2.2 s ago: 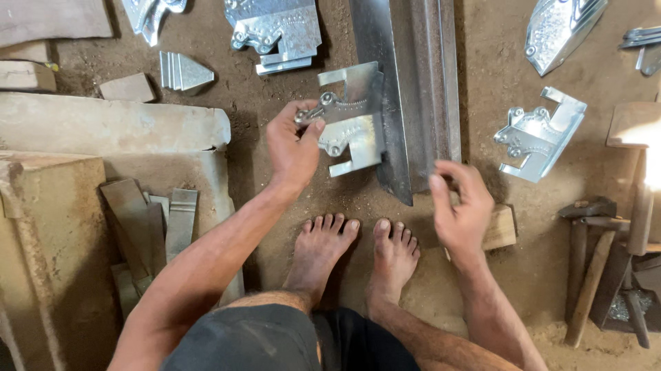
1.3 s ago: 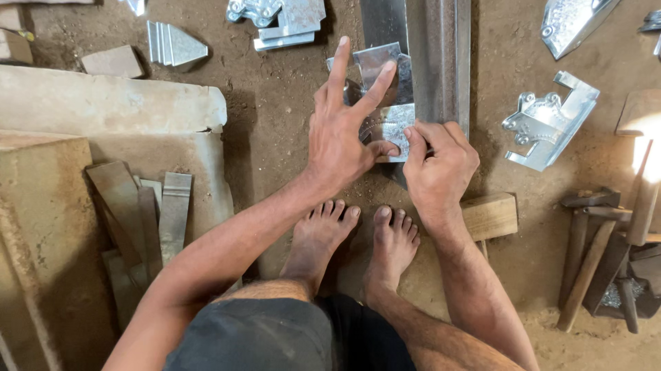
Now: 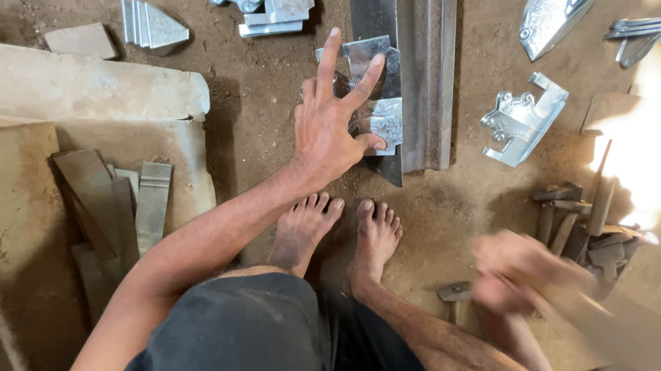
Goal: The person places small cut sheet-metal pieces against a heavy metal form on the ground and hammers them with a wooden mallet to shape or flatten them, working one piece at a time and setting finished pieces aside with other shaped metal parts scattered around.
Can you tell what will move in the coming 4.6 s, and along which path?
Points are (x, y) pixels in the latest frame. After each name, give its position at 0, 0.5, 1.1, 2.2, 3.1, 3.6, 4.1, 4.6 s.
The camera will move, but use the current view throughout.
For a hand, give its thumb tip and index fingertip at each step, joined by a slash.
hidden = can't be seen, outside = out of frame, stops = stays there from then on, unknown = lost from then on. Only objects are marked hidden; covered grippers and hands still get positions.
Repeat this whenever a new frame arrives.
wooden mallet: (609, 330) (460, 150) (618, 218) hidden outside (614, 38) (622, 138) (607, 151)
left hand: (378, 148)/(384, 65) (377, 148)/(384, 62) (378, 152)/(371, 56) (388, 151)/(381, 39) (384, 152)/(380, 39) stops
right hand: (508, 253)/(501, 244) (460, 218)/(465, 215) (542, 200)/(513, 187) (564, 203)/(535, 202) (554, 220)/(536, 209) (540, 164)/(503, 179) (517, 160)/(478, 184) (548, 188)/(496, 189)

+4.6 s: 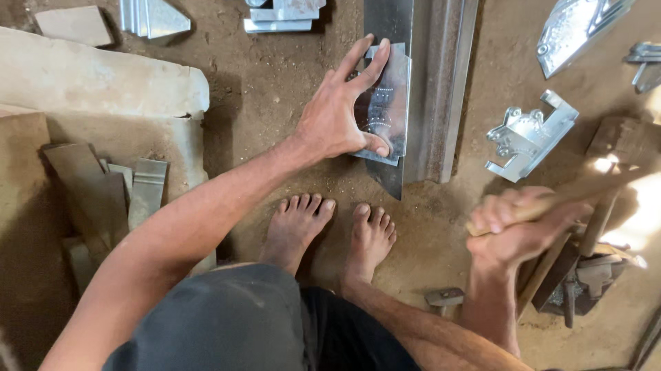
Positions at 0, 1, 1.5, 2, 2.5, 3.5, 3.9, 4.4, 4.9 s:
embossed notched sheet-metal piece: (382, 103) (384, 104) (383, 83) (383, 81) (385, 97) (386, 96) (389, 95) (392, 93) (396, 96)
wooden mallet: (609, 183) (524, 138) (551, 138) (613, 121) (614, 247) (560, 106) (491, 130) (540, 130) (585, 120)
left hand: (384, 162)/(387, 44) (392, 162)/(383, 47) (392, 143)/(384, 25) (394, 149)/(383, 29) (395, 155)/(385, 38) (393, 152)/(388, 34) (385, 156)/(376, 35) (388, 156)/(384, 35) (391, 157)/(388, 34)
right hand: (546, 211)/(494, 206) (454, 201)/(441, 205) (502, 213)/(484, 204) (518, 206)/(496, 200) (555, 241)/(518, 230) (493, 180)/(465, 192) (461, 208)/(441, 211) (489, 223)/(475, 216) (505, 196)/(487, 207)

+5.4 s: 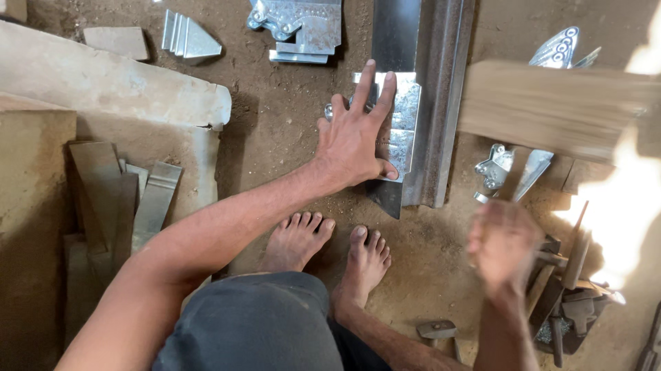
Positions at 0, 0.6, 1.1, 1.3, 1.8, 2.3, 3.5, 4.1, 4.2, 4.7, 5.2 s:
wooden mallet: (553, 111) (492, 116) (619, 195) (651, 214) (572, 298) (603, 330) (561, 168) (536, 133) (580, 107) (612, 121) (616, 295)
left hand: (392, 185)/(388, 76) (395, 186)/(389, 77) (396, 185)/(390, 77) (395, 184)/(394, 75) (390, 181)/(393, 72) (388, 184)/(393, 74) (400, 183)/(401, 79) (398, 184)/(400, 81) (399, 181)/(401, 80) (396, 185)/(402, 87) (397, 191)/(403, 87)
right hand: (499, 205)/(477, 214) (460, 191)/(442, 205) (533, 225)/(506, 224) (592, 244)/(556, 237) (638, 301)/(594, 275) (593, 301)/(560, 270) (501, 249)/(485, 250) (512, 225)/(489, 220) (507, 214)/(488, 214) (532, 223)/(505, 223) (590, 301)/(541, 275)

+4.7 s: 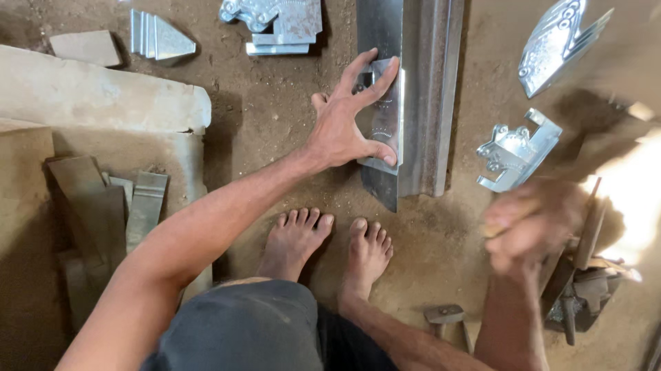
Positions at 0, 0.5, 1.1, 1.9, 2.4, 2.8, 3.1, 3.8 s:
embossed notched sheet-metal piece: (379, 114) (379, 115) (380, 115) (377, 113) (410, 177) (508, 168) (510, 153) (523, 154)
wooden mallet: (625, 93) (626, 275) (604, 281) (604, 132) (455, 247) stops
embossed notched sheet-metal piece: (279, 18) (279, 18) (279, 18) (279, 18) (279, 18) (279, 18) (279, 18) outside
left hand: (394, 176)/(394, 72) (395, 182)/(395, 72) (400, 179)/(393, 71) (394, 178)/(394, 72) (355, 190)/(374, 182) (383, 191)/(396, 144) outside outside
right hand: (538, 207)/(510, 207) (601, 287)/(549, 261) (534, 262)/(497, 249) (501, 221)/(486, 228) (445, 276)/(470, 269) (511, 186)/(515, 181) (517, 171)/(540, 164) (444, 217)/(455, 213)

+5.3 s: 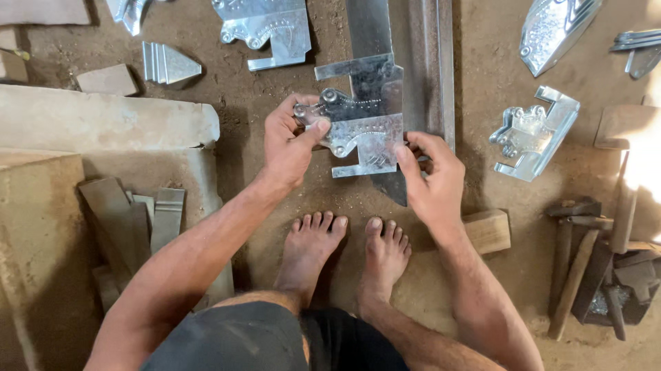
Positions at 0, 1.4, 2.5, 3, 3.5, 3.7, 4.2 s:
wooden mallet: (483, 233) (485, 234) (654, 343) (485, 155) (636, 203) (568, 91) (595, 78)
embossed notched sheet-metal piece: (364, 116) (377, 116) (376, 118) (375, 118) (378, 115) (380, 117) (385, 116)
left hand: (328, 123)/(324, 105) (384, 164)/(390, 90) (383, 164)/(390, 90) (384, 165)/(387, 90) (390, 169)/(377, 62) (384, 173)/(375, 70) (388, 166)/(378, 66)
right hand: (408, 157)/(414, 144) (477, 279)/(489, 283) (617, 337)/(573, 283) (495, 231)/(485, 231) (498, 195)/(488, 193) (515, 201)/(493, 204) (540, 206)/(517, 208)

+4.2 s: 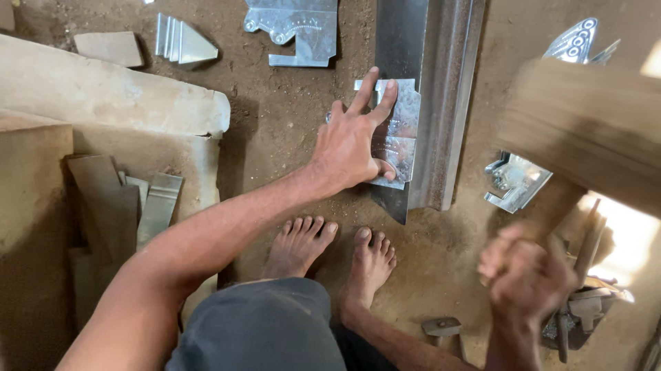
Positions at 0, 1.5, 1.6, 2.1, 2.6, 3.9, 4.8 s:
wooden mallet: (589, 134) (618, 223) (623, 282) (615, 108) (629, 254) (609, 315) (607, 343)
embossed notched sheet-metal piece: (393, 133) (391, 131) (393, 128) (391, 128) (392, 130) (392, 113) (391, 128)
left hand: (385, 180)/(394, 82) (387, 184)/(394, 76) (389, 184)/(395, 75) (387, 184)/(395, 75) (387, 184)/(396, 76) (400, 163)/(397, 60) (401, 181)/(390, 81)
right hand: (521, 241)/(499, 239) (524, 218)/(490, 221) (552, 248)/(513, 239) (537, 214)/(491, 228) (562, 267)/(512, 249) (652, 336)/(622, 320) (631, 348)/(574, 311)

